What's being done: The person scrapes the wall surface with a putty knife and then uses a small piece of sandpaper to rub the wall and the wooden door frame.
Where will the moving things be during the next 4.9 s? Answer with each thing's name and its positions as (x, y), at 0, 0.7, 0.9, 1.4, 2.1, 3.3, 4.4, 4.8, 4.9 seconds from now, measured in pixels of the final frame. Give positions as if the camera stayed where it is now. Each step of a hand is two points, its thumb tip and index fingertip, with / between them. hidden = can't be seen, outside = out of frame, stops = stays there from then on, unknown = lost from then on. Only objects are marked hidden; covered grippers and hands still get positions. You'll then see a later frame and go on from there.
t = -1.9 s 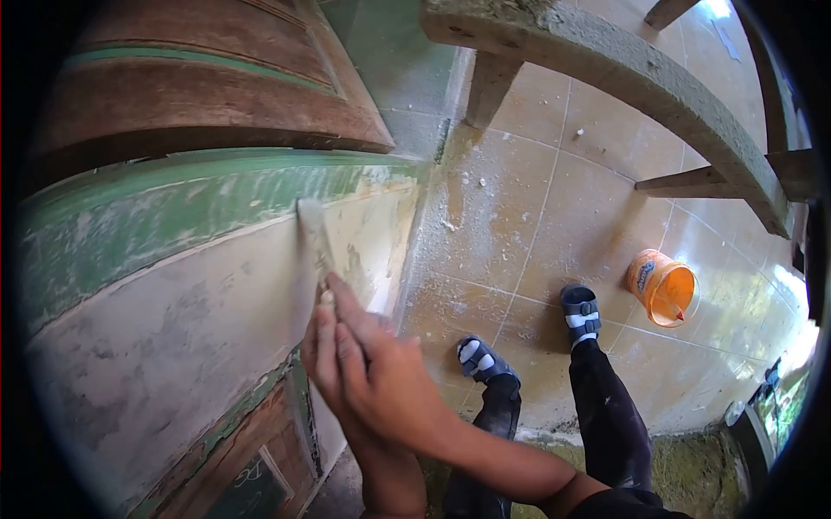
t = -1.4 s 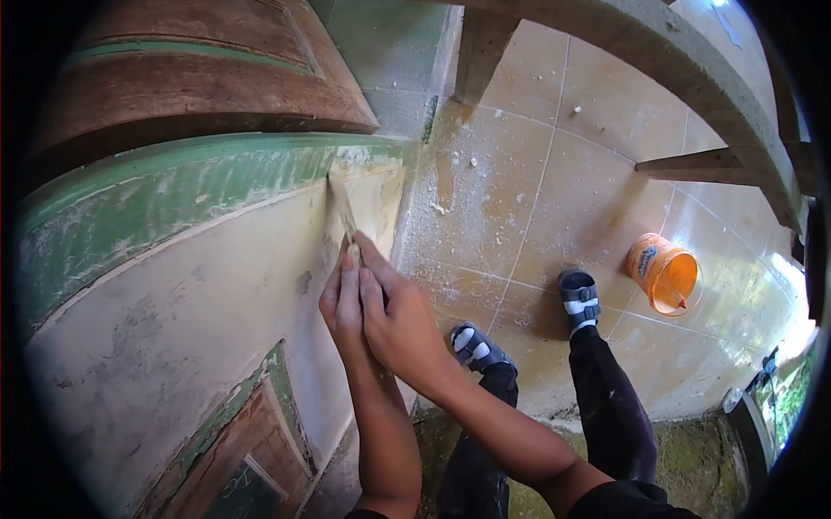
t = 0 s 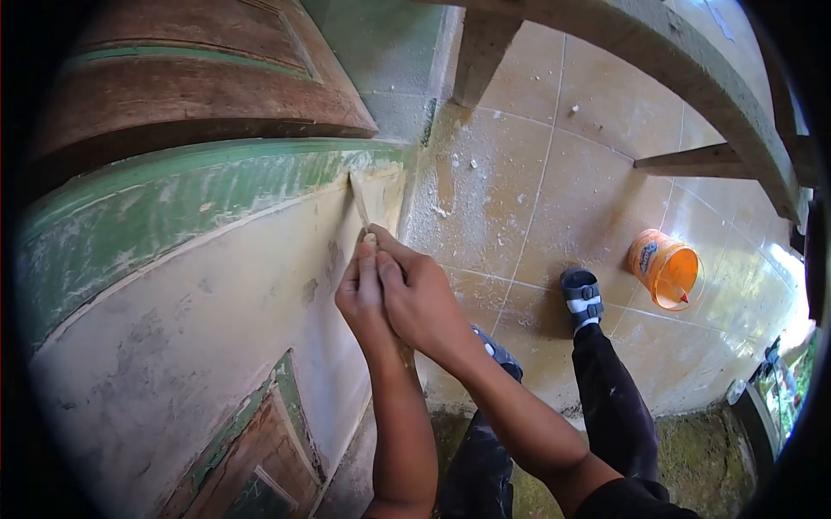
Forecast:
metal putty knife: (364, 214) (406, 189) (414, 178) (407, 170) (399, 172) (358, 174) (245, 297) (237, 285) (245, 273)
left hand: (364, 240)/(374, 229) (420, 209)/(422, 205) (425, 202)/(424, 200) (402, 171)/(411, 174) (399, 174)/(405, 175) (364, 179)/(371, 175) (236, 312)/(272, 241) (238, 289)/(280, 245) (253, 265)/(288, 236)
right hand: (386, 252)/(381, 231) (431, 218)/(427, 189) (434, 193)/(432, 178) (419, 178)/(420, 173) (413, 182)/(413, 179) (380, 182)/(381, 184) (336, 327)/(285, 289) (327, 311)/(274, 279) (336, 296)/(281, 262)

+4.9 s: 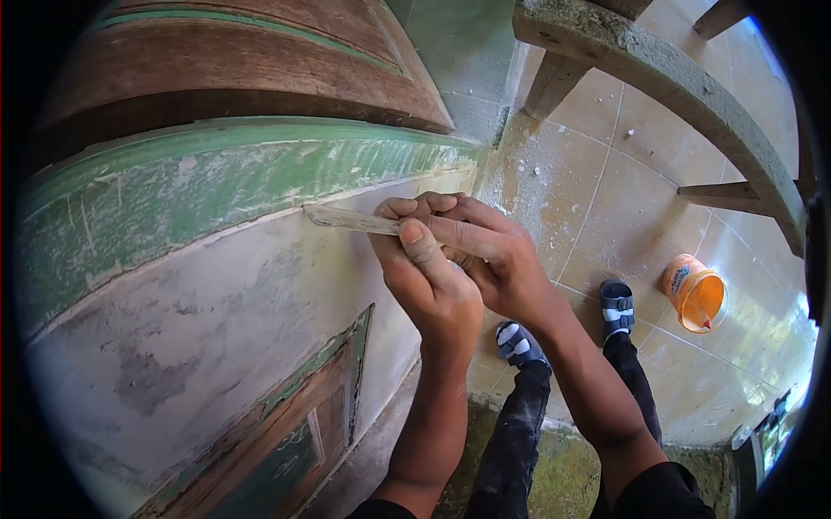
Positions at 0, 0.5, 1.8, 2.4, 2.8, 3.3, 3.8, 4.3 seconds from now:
metal putty knife: (382, 226) (437, 200) (426, 207) (448, 185) (475, 186) (488, 184) (458, 214) (452, 199)
left hand: (403, 219)/(420, 204) (457, 196)/(463, 193) (446, 206)/(458, 190) (469, 180)/(470, 171) (487, 183)/(491, 186) (499, 180)/(510, 186) (446, 215)/(472, 212) (440, 255)/(453, 234)
right hand: (445, 255)/(415, 222) (473, 228)/(456, 196) (470, 237)/(451, 208) (476, 210)/(464, 186) (499, 212)/(490, 192) (505, 201)/(498, 200) (462, 232)/(462, 203) (449, 224)/(454, 193)

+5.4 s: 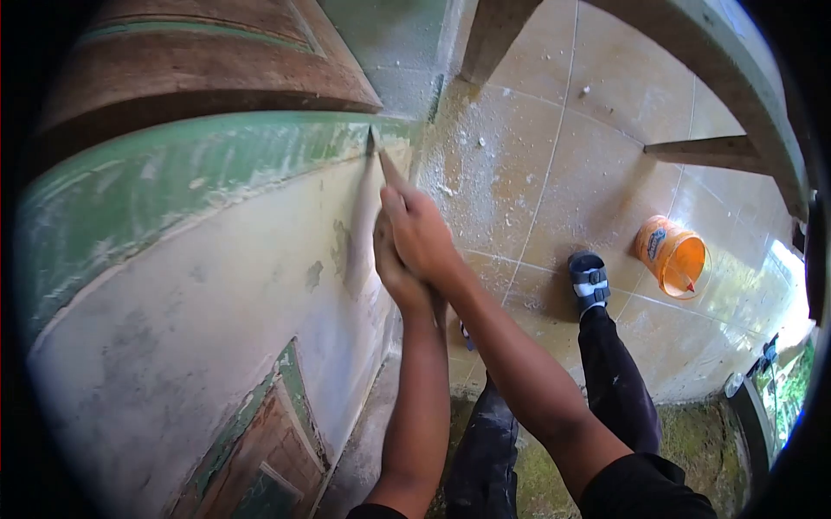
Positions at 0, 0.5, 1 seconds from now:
metal putty knife: (386, 163) (365, 184) (358, 188)
left hand: (379, 229)/(398, 203) (384, 258)/(404, 233) (398, 260)/(419, 241)
right hand: (381, 196)/(382, 161) (368, 216)/(368, 166) (367, 235)/(363, 185)

